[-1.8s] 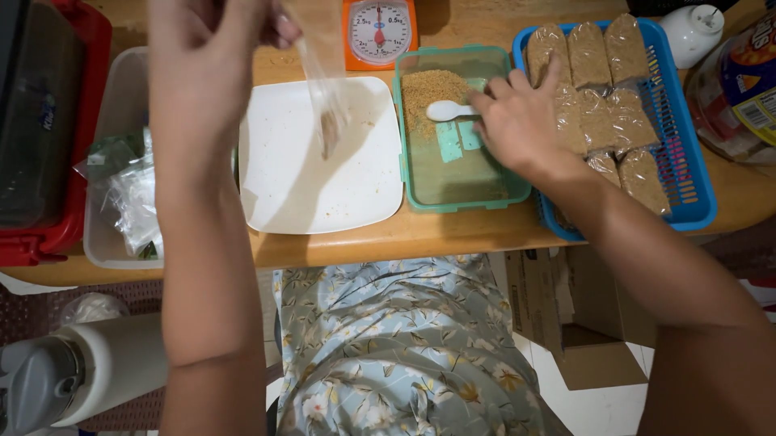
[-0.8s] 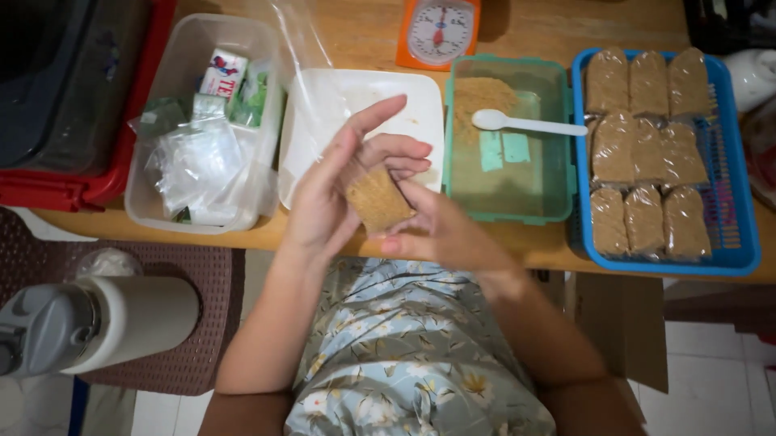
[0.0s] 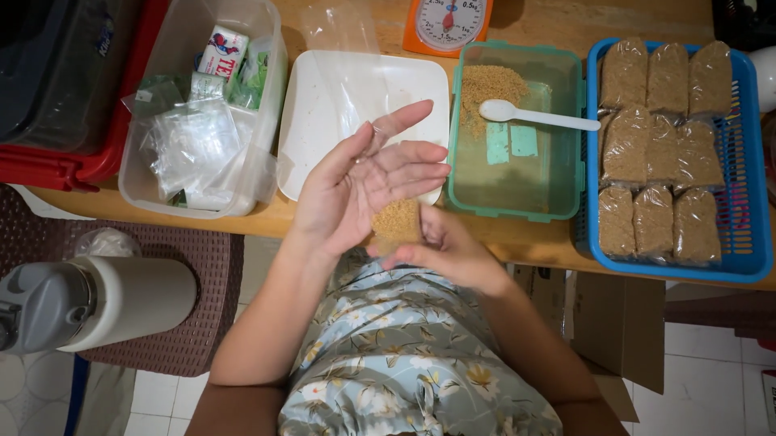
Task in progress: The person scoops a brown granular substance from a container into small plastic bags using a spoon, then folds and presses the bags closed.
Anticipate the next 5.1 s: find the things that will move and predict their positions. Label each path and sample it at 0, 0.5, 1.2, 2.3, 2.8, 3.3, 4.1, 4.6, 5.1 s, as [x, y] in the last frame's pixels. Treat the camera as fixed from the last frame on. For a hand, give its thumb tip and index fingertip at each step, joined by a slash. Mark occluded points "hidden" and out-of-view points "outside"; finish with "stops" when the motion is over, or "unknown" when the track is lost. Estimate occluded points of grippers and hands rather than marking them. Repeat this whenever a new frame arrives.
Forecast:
clear plastic bag of brown sugar: [393, 218] [402, 211] [403, 206] [406, 226] [394, 263] [384, 265] [411, 242] [387, 189] [398, 190]
left hand: [368, 128]/[425, 111] [378, 127]/[435, 124] [381, 127]/[425, 139] [381, 145]/[398, 179] [429, 207]/[423, 250] [420, 200]/[410, 235] [395, 204]/[413, 234] [355, 142]/[379, 162] [373, 145]/[394, 166]
right hand: [391, 259]/[381, 222] [398, 254]/[385, 231] [398, 216]/[393, 233] [389, 229]/[394, 237] [433, 199]/[387, 204] [433, 178]/[388, 188] [455, 179]/[405, 104] [390, 212]/[395, 212] [386, 217]/[389, 215]

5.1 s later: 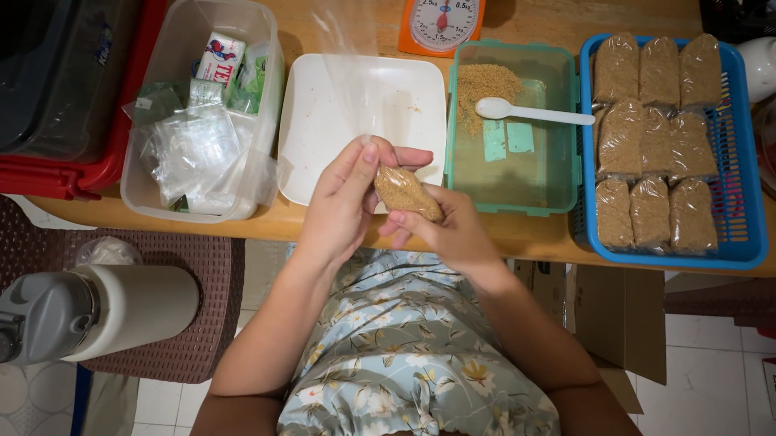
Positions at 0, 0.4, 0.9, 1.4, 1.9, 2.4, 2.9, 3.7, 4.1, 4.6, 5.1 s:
clear plastic bag of brown sugar: [398, 188] [390, 185] [388, 188] [401, 197] [409, 202] [413, 198] [413, 198] [393, 190] [389, 187] [404, 193] [413, 194]
left hand: [372, 144]/[392, 165] [357, 137]/[375, 150] [363, 137]/[382, 151] [392, 150]/[412, 168] [395, 158]/[421, 164] [396, 165]/[420, 180] [398, 163]/[420, 182] [371, 138]/[396, 154] [358, 136]/[379, 146] [385, 148]/[411, 162] [399, 155]/[431, 169]
right hand: [387, 216]/[389, 214] [395, 223]/[400, 217] [413, 214]/[405, 206] [407, 214]/[396, 164] [414, 205]/[411, 153] [401, 208]/[421, 149] [397, 206]/[415, 146] [386, 224]/[395, 221] [399, 217]/[399, 226] [409, 202]/[408, 212] [407, 206]/[393, 206]

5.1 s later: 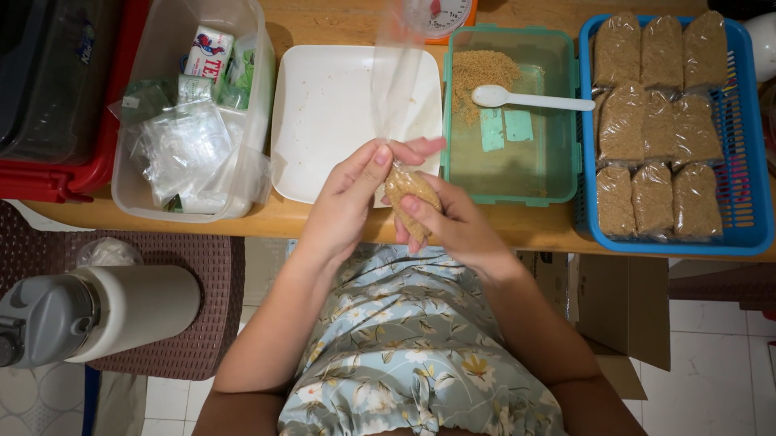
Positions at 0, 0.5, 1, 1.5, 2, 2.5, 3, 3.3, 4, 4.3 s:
clear plastic bag of brown sugar: [407, 189] [425, 206] [415, 192] [422, 193] [422, 191] [421, 188] [419, 189] [414, 195] [405, 167] [398, 167]
left hand: [390, 149]/[425, 163] [417, 175]/[453, 177] [403, 153]/[439, 147] [412, 158]/[440, 159] [421, 161]/[452, 167] [416, 168]/[451, 174] [405, 160]/[434, 157] [395, 146]/[425, 171] [392, 144]/[419, 161] [389, 149]/[416, 170]
right hand: [402, 200]/[388, 201] [412, 212]/[402, 219] [410, 205]/[398, 211] [417, 202]/[404, 210] [418, 203]/[403, 205] [417, 201]/[402, 191] [416, 201]/[397, 193] [417, 204]/[394, 183] [406, 181]/[402, 199] [401, 188]/[400, 201]

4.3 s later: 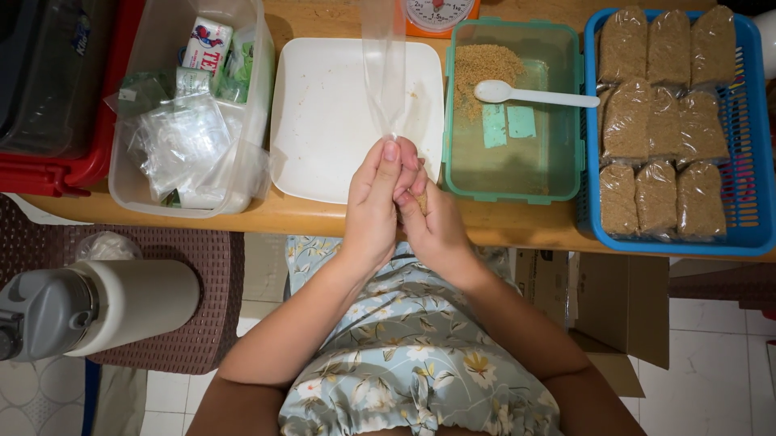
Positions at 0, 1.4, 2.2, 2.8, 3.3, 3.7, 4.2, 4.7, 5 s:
clear plastic bag of brown sugar: [400, 163] [382, 180] [372, 181] [399, 210] [412, 199] [426, 102] [396, 174] [390, 126] [394, 136]
left hand: [391, 145]/[418, 166] [357, 127]/[383, 131] [343, 123]/[366, 122] [392, 207]/[381, 230] [387, 215]/[415, 217] [419, 91]/[434, 85] [370, 157]/[403, 155] [405, 167]/[402, 144] [411, 167]/[410, 146]
right hand: [402, 184]/[401, 198] [372, 212]/[380, 201] [389, 202]/[387, 210] [383, 218]/[408, 155] [453, 165]/[461, 172] [387, 134]/[373, 120] [415, 144]/[411, 180] [402, 144]/[403, 124] [416, 138]/[414, 124]

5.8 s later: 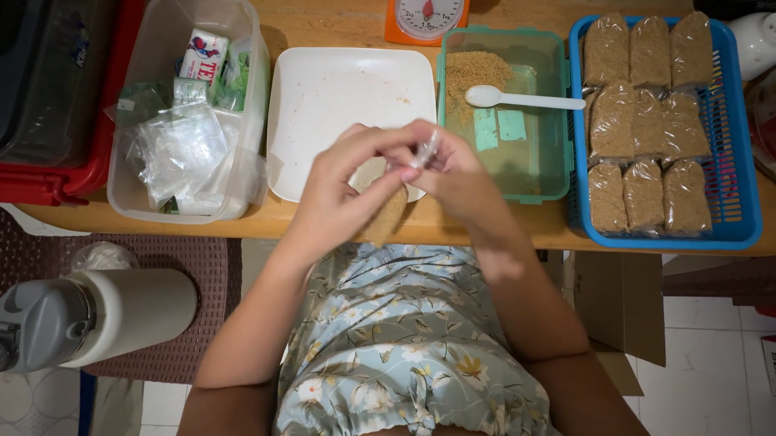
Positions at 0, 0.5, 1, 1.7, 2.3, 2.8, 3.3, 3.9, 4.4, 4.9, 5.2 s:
clear plastic bag of brown sugar: [390, 206] [391, 196] [398, 184] [415, 194] [392, 176] [388, 180] [386, 169] [392, 185] [458, 166] [660, 115] [650, 115]
left hand: [418, 175]/[425, 136] [379, 120]/[360, 61] [377, 147]/[352, 78] [410, 216]/[400, 203] [392, 170]/[387, 181] [395, 175]/[387, 162] [376, 151]/[382, 140] [394, 186]/[389, 167] [428, 179]/[391, 123] [380, 161]/[370, 137] [371, 159]/[363, 136]
right hand: [392, 176]/[394, 152] [382, 157]/[355, 168] [402, 149]/[385, 154] [421, 142]/[426, 150] [392, 195]/[404, 178] [387, 193]/[396, 181] [390, 197]/[399, 196] [391, 216]/[391, 146] [478, 186]/[486, 162] [672, 114]/[673, 108] [661, 117]/[687, 100]

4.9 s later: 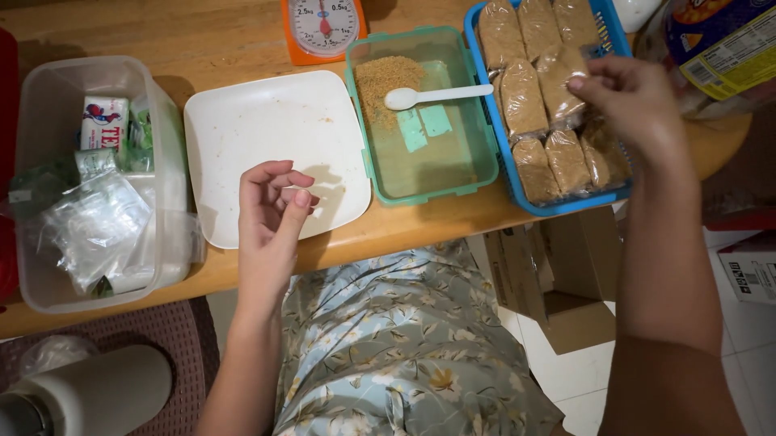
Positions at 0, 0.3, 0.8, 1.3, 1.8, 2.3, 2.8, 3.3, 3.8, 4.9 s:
clear plastic bag of brown sugar: [564, 82] [557, 83] [549, 95] [546, 96] stops
empty clear plastic bag: hidden hidden hidden [92, 228] [90, 228] [83, 221] [136, 117] [224, 131] [347, 168] [149, 259]
left hand: [303, 193]/[288, 170] [294, 193]/[282, 171] [270, 208]/[256, 185] [164, 251]/[147, 252] [115, 245]/[124, 250] [96, 237]/[42, 217] [113, 232]/[36, 208] [287, 229]/[259, 159] [281, 221]/[279, 211] [72, 236]/[90, 239]
right hand: [572, 80]/[573, 74] [565, 84]/[584, 63] [506, 115]/[516, 65] [469, 148]/[480, 70] [155, 251]/[119, 201] [97, 193]/[103, 197] [158, 68]/[158, 75] [254, 70]/[251, 78] [437, 100]/[429, 108] [405, 187]/[383, 140]

